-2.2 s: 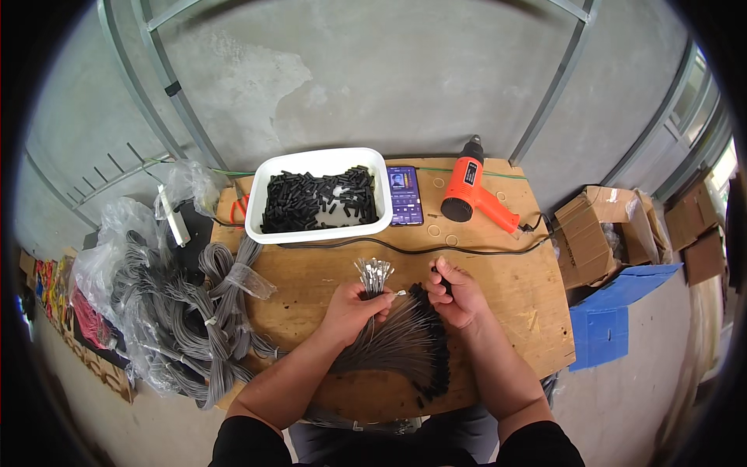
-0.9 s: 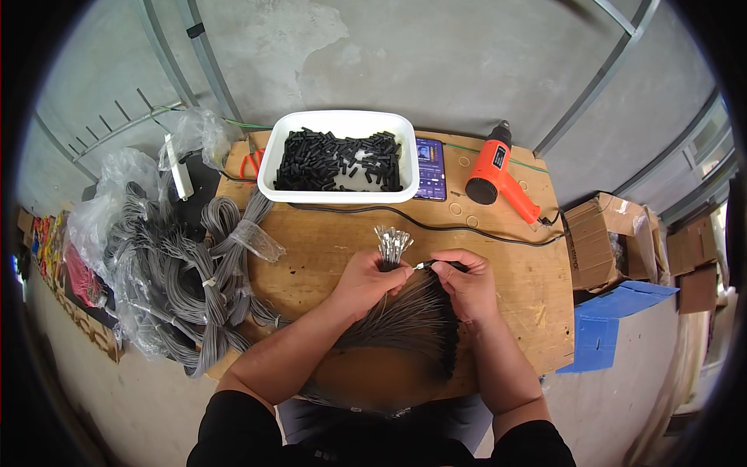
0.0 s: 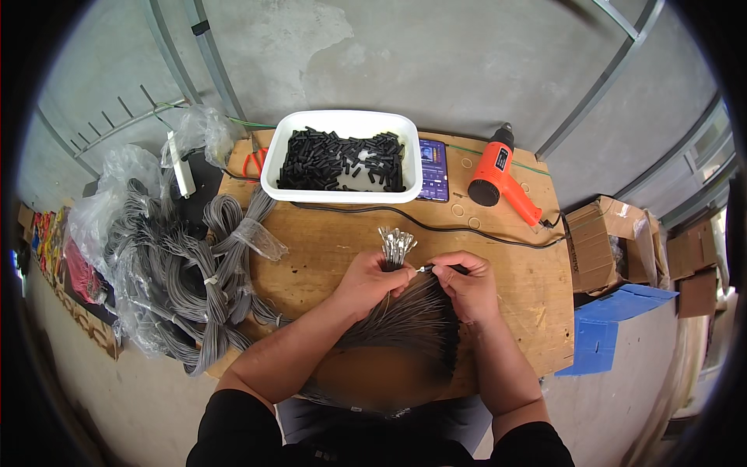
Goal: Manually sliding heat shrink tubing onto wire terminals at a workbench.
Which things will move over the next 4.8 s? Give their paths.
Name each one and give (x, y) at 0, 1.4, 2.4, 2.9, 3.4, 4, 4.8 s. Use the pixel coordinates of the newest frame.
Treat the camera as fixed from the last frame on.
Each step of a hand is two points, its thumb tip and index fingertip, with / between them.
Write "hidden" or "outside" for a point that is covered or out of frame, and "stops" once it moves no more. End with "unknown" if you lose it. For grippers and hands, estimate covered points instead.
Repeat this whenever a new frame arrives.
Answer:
handful of black heat shrink tubes: (459, 270) (453, 286) (466, 279) hidden hidden hidden (465, 271)
left hand: (413, 272)/(411, 275) (412, 280)/(411, 280) (413, 280)/(421, 276) (414, 284)/(428, 274) (409, 281)/(416, 282) (415, 283)/(410, 275) (409, 272)/(409, 271)
right hand: (437, 269)/(436, 261) (443, 261)/(434, 265) (455, 253)/(449, 251) (445, 257)/(441, 249) (421, 267)/(415, 252) (431, 273)/(432, 269) (468, 247)/(456, 245)

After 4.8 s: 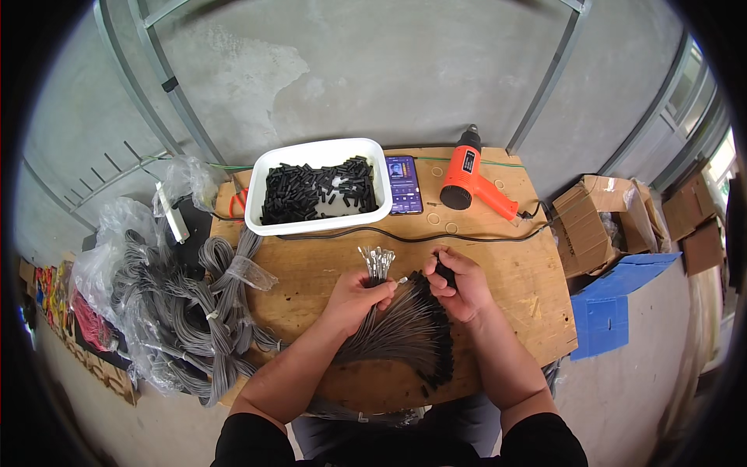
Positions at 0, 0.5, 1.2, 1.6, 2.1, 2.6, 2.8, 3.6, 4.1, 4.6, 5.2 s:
handful of black heat shrink tubes: (447, 276) (441, 289) (440, 274) (440, 277) (439, 278) (441, 283) (441, 287) (435, 294) (436, 295) hidden hidden
black heat shrink tube: (437, 256) (416, 272) (412, 276) (412, 280) (410, 280) (418, 274) (417, 276) (410, 284) (408, 283) hidden hidden
right hand: (446, 252)/(434, 252) (425, 271)/(420, 266) (420, 274)/(415, 268) (419, 278)/(415, 272) (419, 280)/(413, 277) (431, 262)/(422, 264) (429, 265)/(421, 270) (419, 272)/(415, 275) (421, 271)/(416, 275) (425, 267)/(423, 271) (419, 273)/(416, 267)

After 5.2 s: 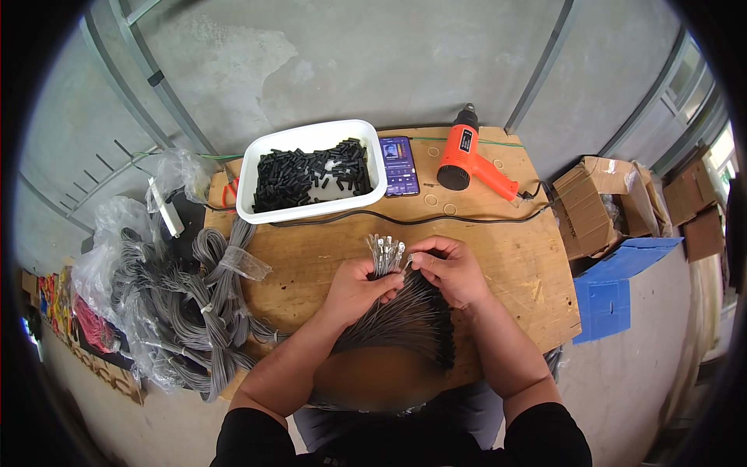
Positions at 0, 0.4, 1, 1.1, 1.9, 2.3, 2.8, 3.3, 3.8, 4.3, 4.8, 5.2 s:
black heat shrink tube: hidden hidden hidden hidden (421, 248) (412, 255) (409, 260) (407, 266) (411, 257) (416, 259) (406, 267) hidden
left hand: (398, 277)/(400, 273) (394, 272)/(395, 267) (399, 279)/(396, 279) (398, 276)/(396, 277) (390, 263)/(387, 266) (391, 266)/(389, 268) (393, 269)/(392, 270) stops
right hand: (416, 257)/(413, 251) (414, 261)/(416, 260) (412, 262)/(413, 264) (418, 255)/(415, 260) (431, 244)/(425, 241) (420, 257)/(417, 248) (416, 261)/(413, 253) (416, 265)/(414, 260) (421, 257)/(419, 248) (425, 248)/(417, 252) (419, 253)/(412, 257) (433, 240)/(428, 242)

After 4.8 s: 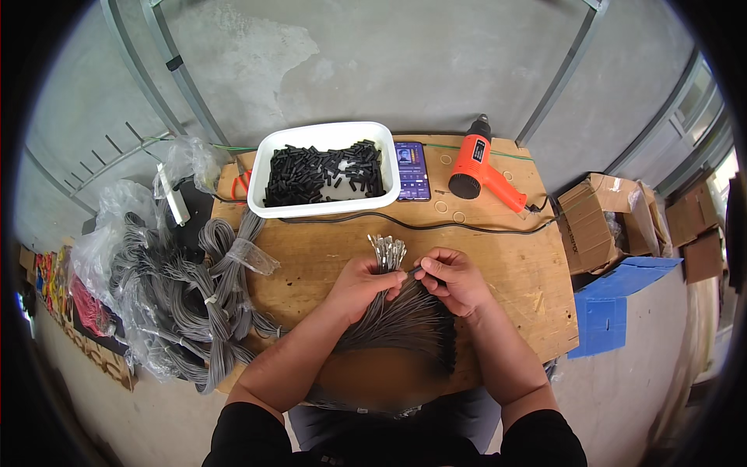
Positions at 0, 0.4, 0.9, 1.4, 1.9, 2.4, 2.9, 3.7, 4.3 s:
handful of black heat shrink tubes: (440, 283) (454, 271) (457, 267) (459, 263) (461, 259) (460, 259) (450, 271) (446, 262) (445, 263)
black heat shrink tube: hidden hidden hidden hidden (449, 243) (448, 240) (428, 253) (417, 262) (416, 268)
right hand: (427, 258)/(420, 262) (442, 246)/(437, 248) (425, 261)/(425, 260) (430, 259)/(426, 260) (456, 239)/(451, 232) (456, 236)/(450, 230) (437, 253)/(433, 245) (425, 263)/(421, 254) (423, 262)/(420, 259)

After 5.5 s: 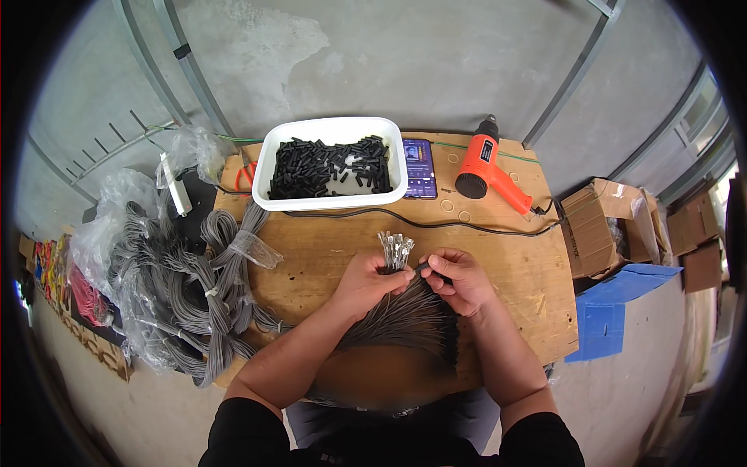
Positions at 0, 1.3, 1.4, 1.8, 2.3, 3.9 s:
handful of black heat shrink tubes: (445, 279) (455, 262) (455, 260) (449, 263) (447, 266) hidden

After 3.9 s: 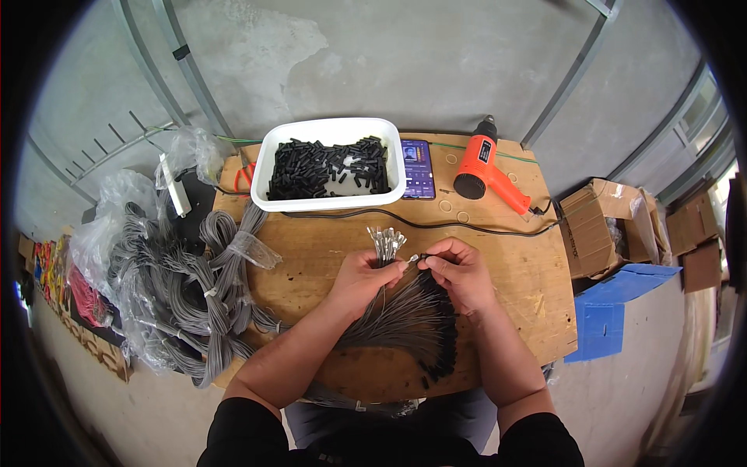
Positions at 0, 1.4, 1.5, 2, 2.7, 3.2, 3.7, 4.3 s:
handful of black heat shrink tubes: hidden (447, 269) (447, 271) (442, 278) (454, 258) (445, 263) (468, 262) (462, 262)
right hand: (431, 259)/(428, 251) (439, 250)/(434, 251) (442, 248)/(434, 253) (434, 254)/(426, 260) (435, 255)/(432, 249) (425, 264)/(422, 258) (463, 241)/(457, 232) (459, 239)/(450, 235)

